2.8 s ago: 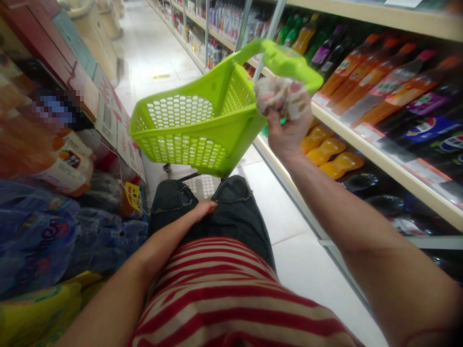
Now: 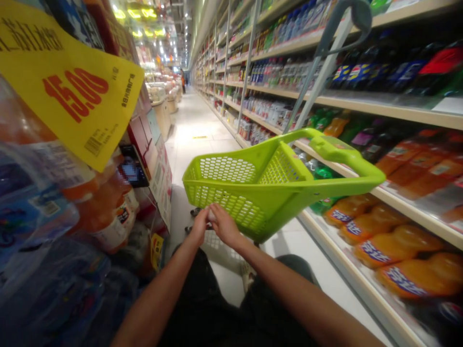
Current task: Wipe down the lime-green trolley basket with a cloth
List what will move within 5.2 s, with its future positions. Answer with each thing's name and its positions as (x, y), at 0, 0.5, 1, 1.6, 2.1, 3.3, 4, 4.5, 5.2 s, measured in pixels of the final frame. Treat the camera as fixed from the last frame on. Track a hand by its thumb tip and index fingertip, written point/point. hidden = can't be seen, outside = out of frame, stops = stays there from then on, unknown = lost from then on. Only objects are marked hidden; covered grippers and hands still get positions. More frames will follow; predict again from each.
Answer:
white patterned cloth: (210, 219) (188, 183) (191, 205) (198, 202) hidden hidden (245, 205) (263, 194) (295, 196)
right hand: (213, 221)/(207, 206) (191, 192)/(183, 187) (192, 205)/(187, 202) (201, 207)/(194, 203) (211, 210)/(204, 206) (239, 212)/(230, 205) (247, 214)/(239, 208) (264, 204)/(254, 196) (297, 208)/(289, 196)

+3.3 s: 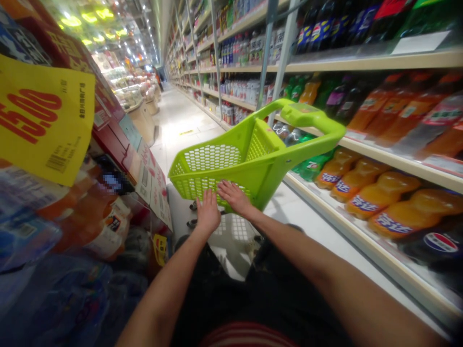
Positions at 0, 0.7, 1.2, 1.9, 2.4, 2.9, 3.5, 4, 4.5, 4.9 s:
white patterned cloth: hidden (230, 189) (241, 174) (268, 169) (303, 156) (427, 216) (265, 189) (281, 164) (315, 132) (268, 180)
left hand: (216, 210)/(215, 192) (219, 207)/(215, 189) (226, 196)/(222, 177) (251, 195)/(252, 174) (253, 192)/(254, 170) (251, 192)/(251, 170) (258, 194)/(259, 172) (255, 191)/(256, 169) (256, 188)/(258, 164) (251, 192)/(254, 170)
right hand: (225, 196)/(217, 192) (233, 197)/(225, 193) (244, 183)/(233, 178) (271, 180)/(262, 170) (306, 165)/(297, 151) (416, 208)/(415, 197) (271, 192)/(260, 184) (287, 173)/(277, 161) (311, 147)/(300, 131) (272, 185)/(261, 179)

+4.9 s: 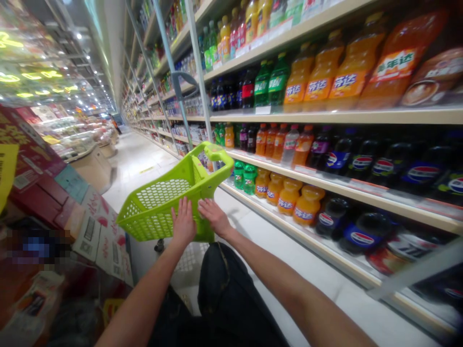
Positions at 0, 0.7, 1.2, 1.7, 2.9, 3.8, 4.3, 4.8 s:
white patterned cloth: (202, 207) (197, 198) (193, 190) (201, 184) (200, 187) (191, 191) (231, 182) hidden
lime-green shopping trolley: (174, 200) (173, 200) (175, 204) (173, 209) (170, 214) (168, 213) (165, 211) (164, 210)
left hand: (191, 220)/(190, 201) (179, 217)/(174, 198) (174, 224)/(169, 204) (177, 231)/(168, 209) (167, 242)/(159, 219) (164, 242)/(155, 221) (165, 238)/(154, 218) (166, 233)/(154, 217)
right hand: (205, 211)/(197, 207) (203, 201)/(192, 196) (198, 196)/(188, 192) (206, 192)/(195, 186) (203, 195)/(194, 187) (194, 202)/(184, 198) (228, 188)/(220, 181) unknown

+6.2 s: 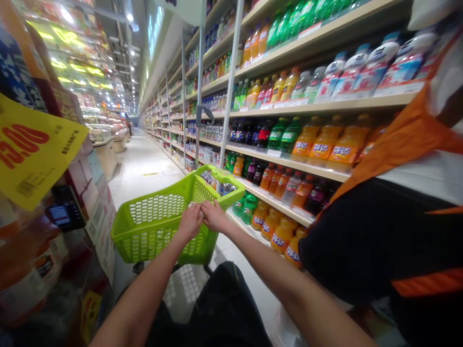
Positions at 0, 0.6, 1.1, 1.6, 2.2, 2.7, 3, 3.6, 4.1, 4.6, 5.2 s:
white patterned cloth: (198, 209) (172, 195) (191, 161) (187, 195) (202, 203) (210, 205) (214, 203) (195, 211) (193, 212) (196, 210) (197, 209)
lime-green shopping trolley: (174, 220) (178, 207) (191, 191) (191, 191) (186, 216) stops
left hand: (202, 215)/(202, 205) (172, 191)/(173, 196) (177, 146)/(176, 144) (185, 188)/(189, 192) (202, 200)/(199, 199) (208, 200)/(206, 198) (211, 199)/(210, 196) (196, 211)/(195, 206) (192, 210)/(191, 210) (194, 215)/(195, 208) (196, 213)/(199, 206)
right hand: (196, 216)/(190, 205) (204, 198)/(199, 186) (195, 164)/(196, 165) (186, 191)/(185, 195) (215, 199)/(214, 196) (220, 199)/(215, 191) (225, 199)/(218, 188) (210, 204)/(208, 197) (205, 210)/(202, 203) (209, 212)/(204, 201) (207, 215)/(201, 203)

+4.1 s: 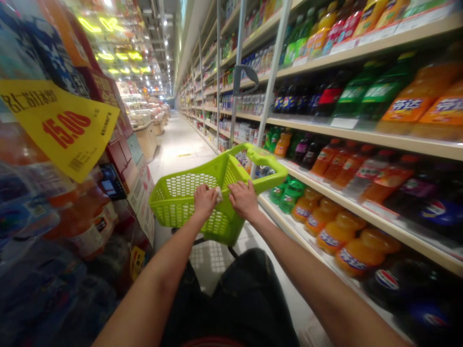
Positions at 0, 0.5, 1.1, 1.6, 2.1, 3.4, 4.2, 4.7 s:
white patterned cloth: (217, 195) (220, 193) (222, 192) (211, 196) (196, 197) (194, 194) (183, 195) (190, 192)
lime-green shopping trolley: (210, 198) (210, 197) (210, 196) (212, 197) (211, 193) (211, 186) (208, 184) (210, 182)
left hand: (216, 192)/(216, 193) (219, 198)/(220, 190) (220, 196)/(224, 188) (208, 196)/(212, 191) (195, 198)/(198, 194) (194, 195)/(197, 191) (180, 196)/(183, 192) (185, 193)/(189, 188)
right hand: (230, 194)/(227, 186) (234, 196)/(230, 184) (232, 199)/(226, 186) (231, 198)/(226, 186) (235, 199)/(227, 189) (219, 195)/(215, 188) stops

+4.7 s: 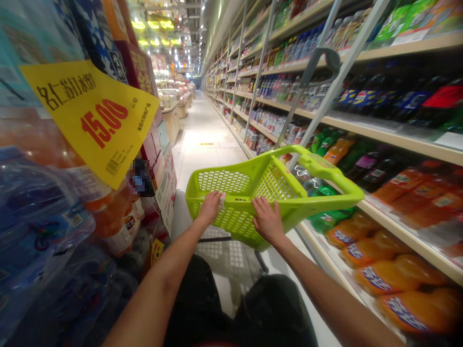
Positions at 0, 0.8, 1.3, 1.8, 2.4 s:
white patterned cloth: (221, 200) (207, 199) (207, 197) (209, 200) (215, 200)
left hand: (216, 199)/(220, 194) (206, 198)/(208, 194) (207, 199)/(209, 194) (207, 198)/(209, 193) (212, 195)/(214, 190)
right hand: (256, 215)/(252, 201) (240, 217)/(226, 206) unknown

